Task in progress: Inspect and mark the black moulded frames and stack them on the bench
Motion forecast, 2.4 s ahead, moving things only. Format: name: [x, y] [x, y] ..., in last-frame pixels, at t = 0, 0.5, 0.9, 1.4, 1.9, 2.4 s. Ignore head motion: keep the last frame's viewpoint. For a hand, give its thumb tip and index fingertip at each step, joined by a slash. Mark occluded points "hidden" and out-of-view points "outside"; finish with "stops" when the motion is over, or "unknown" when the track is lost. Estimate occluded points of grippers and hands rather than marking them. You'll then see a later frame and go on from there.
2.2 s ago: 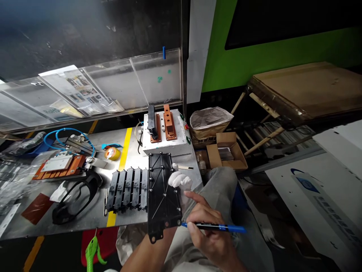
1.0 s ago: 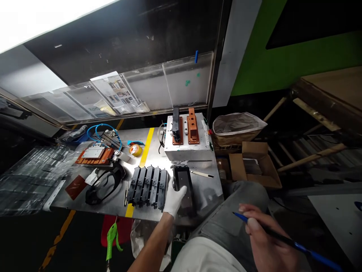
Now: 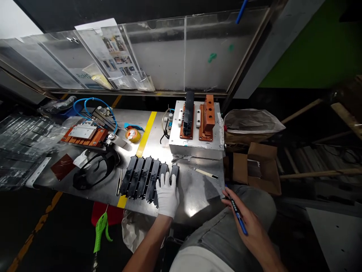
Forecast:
blue and black marker pen: [236, 212] [224, 135] [221, 128] stops
cream-handled trimming knife: [205, 173] [205, 173] [205, 173] [205, 173] [199, 172] [181, 178]
left hand: [175, 188]/[174, 175] [169, 186]/[170, 176] [162, 206]/[166, 196] [166, 210]/[167, 200] [170, 205]/[169, 196] [175, 194]/[173, 183]
right hand: [232, 208]/[226, 188] [230, 139]/[221, 128] [226, 133]/[219, 120] [214, 172]/[213, 167] [206, 175]/[204, 173] [188, 183]/[180, 176]

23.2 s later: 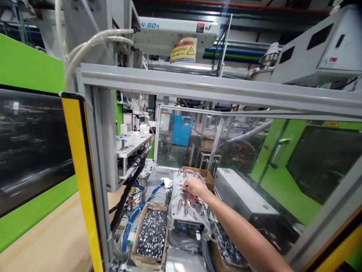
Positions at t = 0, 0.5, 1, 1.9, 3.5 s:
right hand: [186, 188]/[187, 191] outside [195, 246]/[189, 249] [186, 193]/[184, 194] [223, 242]/[221, 242]

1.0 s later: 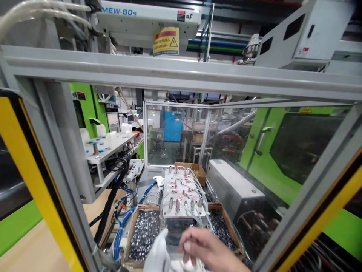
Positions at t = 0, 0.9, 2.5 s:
left hand: [163, 237]/[165, 234] [142, 233]/[150, 219] [208, 268]/outside
right hand: [184, 246]/[180, 249] [177, 189]/[176, 191] [215, 232]/[213, 232]

